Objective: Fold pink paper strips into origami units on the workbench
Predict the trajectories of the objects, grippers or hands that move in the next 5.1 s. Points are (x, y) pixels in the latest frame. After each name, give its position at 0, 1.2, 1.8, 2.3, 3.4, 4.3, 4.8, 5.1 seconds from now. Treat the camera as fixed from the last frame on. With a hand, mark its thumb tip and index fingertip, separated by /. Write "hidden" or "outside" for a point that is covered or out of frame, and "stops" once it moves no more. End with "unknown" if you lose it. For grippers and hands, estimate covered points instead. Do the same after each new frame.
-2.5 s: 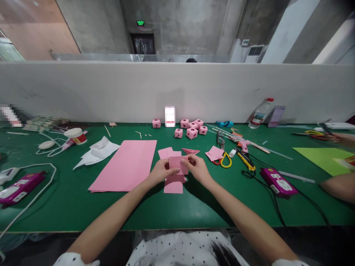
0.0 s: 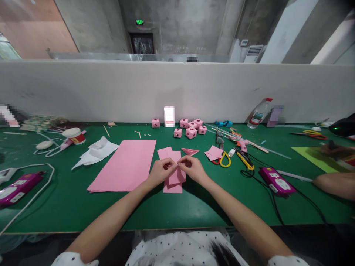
small folded pink paper: (176, 172) (175, 173) (183, 166) (176, 172) (177, 173) (175, 172) (180, 167) (175, 171)
left hand: (177, 165)/(176, 169) (175, 164)/(175, 167) (169, 165)/(169, 168) (175, 162)/(175, 167) (176, 164)/(177, 166) (172, 165)/(172, 166) (168, 159)/(169, 161) (176, 162)/(176, 164)
right hand: (179, 164)/(178, 164) (178, 165)/(176, 166) (188, 155)/(187, 157) (180, 163)/(179, 164) (180, 166)/(178, 168) (180, 165)/(178, 166) (185, 159)/(185, 162) (181, 162)/(181, 165)

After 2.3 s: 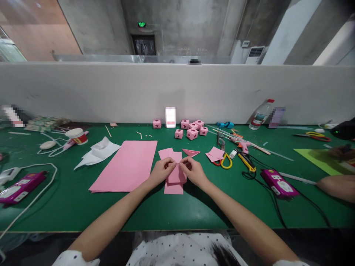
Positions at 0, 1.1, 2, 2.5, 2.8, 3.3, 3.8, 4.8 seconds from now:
small folded pink paper: (176, 173) (177, 174) (176, 173) (181, 168) (176, 172) (177, 175) (176, 173) (184, 167)
left hand: (176, 163)/(176, 168) (177, 165)/(178, 167) (173, 166)/(173, 167) (169, 160)/(170, 162) (177, 163)/(177, 165) (179, 166)/(178, 169) (175, 162)/(174, 165) (169, 166)/(169, 168)
right hand: (181, 164)/(180, 165) (181, 166)/(179, 169) (180, 166)/(179, 167) (186, 160)/(186, 163) (182, 163)/(182, 166) (183, 166)/(182, 168) (186, 161)/(185, 163) (189, 158)/(189, 162)

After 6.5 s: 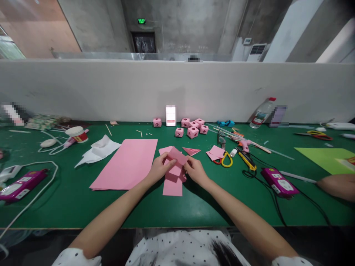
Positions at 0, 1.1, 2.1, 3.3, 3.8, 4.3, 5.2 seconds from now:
small folded pink paper: (176, 161) (176, 163) (174, 166) (177, 171) (177, 171) (176, 168) (178, 168)
left hand: (175, 160)/(175, 159) (174, 156)/(172, 163) (171, 159)/(170, 162) (173, 163)/(173, 153) (171, 161)/(171, 151) (172, 162)/(173, 153) (176, 169)/(172, 153)
right hand: (183, 160)/(181, 164) (181, 161)/(180, 157) (182, 165)/(182, 159) (183, 166)/(188, 172) (184, 165)/(189, 170) (186, 162)/(190, 169) (188, 165)/(192, 171)

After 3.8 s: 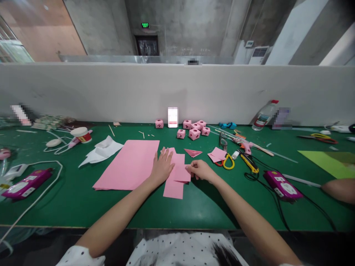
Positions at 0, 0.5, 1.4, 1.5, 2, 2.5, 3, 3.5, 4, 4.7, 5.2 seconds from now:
small folded pink paper: (178, 172) (177, 169) (180, 169) (180, 169) (180, 171) (181, 171) (182, 166) (181, 162) (179, 166) (170, 154) (171, 154)
small pink paper square: hidden hidden hidden hidden hidden hidden (177, 178) (177, 178) (177, 178) (181, 174) (204, 148)
left hand: (173, 162)/(173, 152) (174, 163)/(174, 155) (177, 170)/(173, 154) (176, 170)/(172, 154) (171, 167)/(171, 153) (167, 161)/(171, 150) (177, 163)/(175, 152) (176, 158)/(180, 158) (177, 160)/(176, 162) (166, 151)/(167, 153) (167, 152)/(167, 155)
right hand: (185, 166)/(191, 171) (187, 163)/(191, 171) (190, 166)/(193, 173) (190, 167)/(194, 173) (188, 168)/(192, 173) (187, 169)/(190, 170) (189, 162)/(188, 158) (190, 160)/(185, 160) (186, 162)/(186, 167) (178, 179)/(180, 166) (204, 151)/(206, 148)

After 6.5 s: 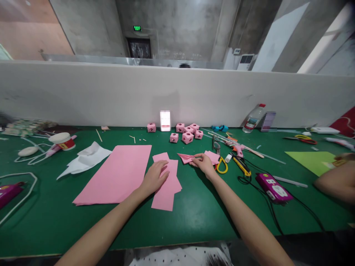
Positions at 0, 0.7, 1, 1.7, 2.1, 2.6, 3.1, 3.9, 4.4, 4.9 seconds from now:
long pink paper strip: (166, 185) (166, 185) (166, 185) (166, 182) (172, 187) (174, 195) (176, 193) (175, 166) (168, 164) (174, 159)
left hand: (168, 171)/(169, 163) (172, 176)/(168, 162) (172, 176)/(168, 162) (169, 171)/(167, 156) (166, 164)/(165, 159) (167, 165)/(167, 168) (167, 163)/(166, 165) (166, 166)/(166, 162) (164, 163)/(165, 158) (165, 161)/(168, 157)
right hand: (191, 159)/(195, 157) (172, 175)/(176, 160) (174, 172)/(177, 157) (178, 167)/(181, 155) (179, 164)/(178, 160) (177, 166)/(175, 165) (178, 170)/(172, 164) (194, 159)/(198, 152) (171, 180)/(170, 171) (175, 171)/(174, 170)

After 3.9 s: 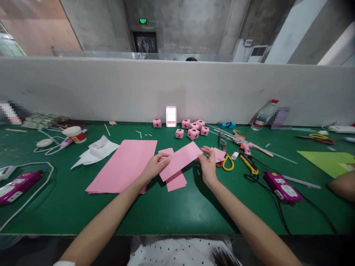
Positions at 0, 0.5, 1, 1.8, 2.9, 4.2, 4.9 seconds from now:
long pink paper strip: (181, 160) (177, 157) (182, 153) (179, 155) (177, 173) (162, 190) (164, 189)
left hand: (171, 161)/(171, 157) (170, 158)/(170, 153) (170, 156)/(173, 152) (173, 159)/(173, 150) (177, 163)/(178, 165) (174, 161)/(182, 173) (178, 163)/(180, 164)
right hand: (199, 155)/(203, 148) (176, 174)/(175, 166) (180, 166)/(179, 165) (176, 165)/(176, 166) (185, 159)/(185, 157) (180, 168)/(176, 163) (184, 159)/(181, 162)

